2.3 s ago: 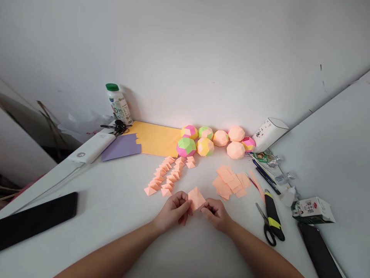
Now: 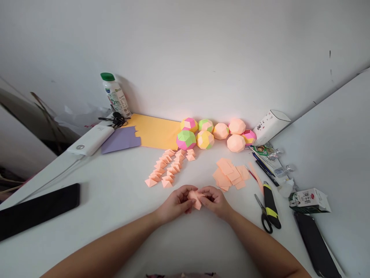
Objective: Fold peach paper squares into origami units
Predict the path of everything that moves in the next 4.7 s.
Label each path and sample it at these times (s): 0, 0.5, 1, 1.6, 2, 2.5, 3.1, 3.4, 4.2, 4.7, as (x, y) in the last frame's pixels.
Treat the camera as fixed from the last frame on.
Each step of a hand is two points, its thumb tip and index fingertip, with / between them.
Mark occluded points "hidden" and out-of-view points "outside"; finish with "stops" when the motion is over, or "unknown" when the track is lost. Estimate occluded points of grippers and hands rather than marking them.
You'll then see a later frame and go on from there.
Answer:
left hand: (197, 199)/(197, 192) (197, 199)/(197, 192) (197, 199)/(197, 193) (198, 199)/(195, 201) (197, 198)/(196, 203) (196, 196)/(196, 202) (196, 199)/(194, 206) (196, 199)/(195, 205) (198, 205)/(193, 211) (197, 201)/(190, 207)
right hand: (200, 198)/(198, 194) (200, 198)/(197, 195) (200, 198)/(198, 195) (199, 200)/(198, 199) (198, 203)/(197, 200) (199, 201)/(196, 203) (199, 202)/(200, 207) (199, 201)/(198, 207) (201, 206)/(203, 210) (200, 203)/(203, 208)

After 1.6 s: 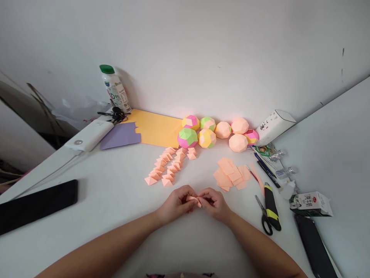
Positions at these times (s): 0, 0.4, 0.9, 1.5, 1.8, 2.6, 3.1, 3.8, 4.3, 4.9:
peach folded origami unit: (195, 200) (194, 199) (195, 199) (194, 201) (195, 203) (196, 206) (197, 202) (196, 194) stops
left hand: (199, 200)/(196, 202) (198, 199)/(196, 203) (197, 197)/(197, 202) (197, 200)/(195, 206) (197, 199)/(195, 206) (198, 205)/(194, 212) (198, 201)/(190, 207) (195, 195)/(197, 206) (194, 190)/(192, 202) (196, 193)/(194, 205)
right hand: (200, 200)/(199, 200) (198, 203)/(198, 200) (199, 202)/(197, 203) (200, 202)/(200, 207) (200, 202)/(198, 207) (201, 207)/(203, 211) (201, 204)/(204, 209) (206, 198)/(200, 198) stops

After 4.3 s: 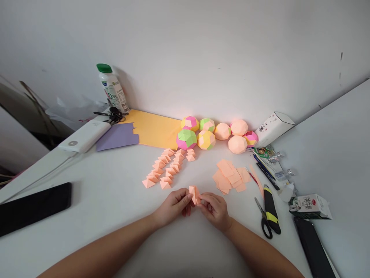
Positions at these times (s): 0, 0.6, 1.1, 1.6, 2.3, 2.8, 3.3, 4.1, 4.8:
peach folded origami unit: (194, 195) (196, 195) (193, 199) (195, 204) (194, 209) (194, 202) (195, 202) (196, 200) (199, 203)
left hand: (193, 194)/(191, 206) (195, 196)/(193, 208) (195, 196)/(196, 203) (193, 194)/(191, 205) (196, 199)/(193, 209) (197, 200)/(199, 208) (198, 204)/(201, 210) (197, 203)/(195, 208) (196, 206)/(191, 212)
right hand: (200, 204)/(198, 200) (203, 204)/(199, 201) (201, 203)/(199, 206) (203, 209)/(194, 206) (198, 210)/(189, 211) (199, 205)/(195, 206) (196, 202)/(200, 205) (199, 200)/(201, 206) (199, 209)/(200, 212)

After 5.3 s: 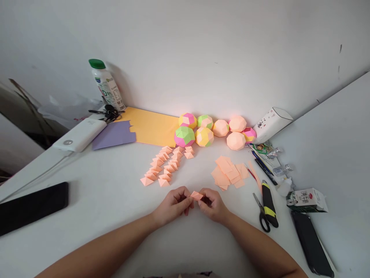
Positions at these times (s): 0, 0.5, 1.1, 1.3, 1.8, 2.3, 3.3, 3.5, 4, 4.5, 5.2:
left hand: (194, 197)/(189, 203) (192, 192)/(188, 200) (192, 191)/(193, 200) (193, 192)/(196, 196) (194, 198)/(200, 196) (194, 197)/(199, 193) (193, 200)/(196, 192) (195, 201)/(196, 191) (193, 200)/(189, 202) (193, 193)/(188, 201) (195, 197)/(191, 205)
right hand: (200, 203)/(200, 205) (197, 201)/(200, 195) (198, 200)/(196, 201) (198, 200)/(194, 201) (198, 199)/(196, 200) (199, 197)/(201, 190) (199, 200)/(200, 199) (199, 197)/(202, 204) (200, 201)/(197, 198) (200, 200)/(193, 197) (198, 200)/(194, 201)

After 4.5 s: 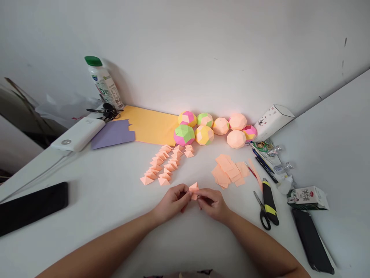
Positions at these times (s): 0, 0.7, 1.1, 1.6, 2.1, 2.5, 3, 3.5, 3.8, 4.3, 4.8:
peach folded origami unit: (194, 191) (196, 192) (196, 193) (196, 191) (198, 198) (195, 195) (196, 195) (196, 192) stops
left hand: (193, 192)/(188, 200) (195, 196)/(191, 204) (194, 200)/(192, 208) (194, 196)/(186, 205) (194, 203)/(189, 210) (192, 201)/(185, 206) (193, 192)/(186, 208) (192, 189)/(190, 191) (192, 188)/(188, 193) (191, 187)/(190, 189) (191, 187)/(189, 192)
right hand: (200, 199)/(194, 196) (198, 199)/(195, 200) (198, 198)/(196, 201) (200, 197)/(200, 190) (197, 204)/(197, 204) (204, 198)/(205, 198) (202, 195)/(195, 194) (201, 192)/(197, 198) (202, 192)/(199, 192) (200, 194)/(200, 196) (200, 194)/(199, 196)

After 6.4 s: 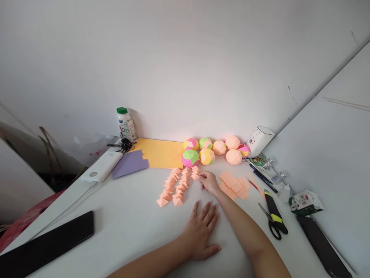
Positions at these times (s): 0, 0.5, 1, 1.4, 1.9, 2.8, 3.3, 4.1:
peach paper square: (231, 182) (231, 182) (231, 182) (231, 182) (233, 183) (220, 185) (204, 203) (207, 209)
right hand: (198, 177)/(198, 178) (201, 177)/(199, 176) (202, 178)/(200, 176) (202, 177)/(200, 176) (218, 180)/(220, 178) (228, 184)/(224, 189) (212, 202)/(213, 212) (209, 207)/(209, 211)

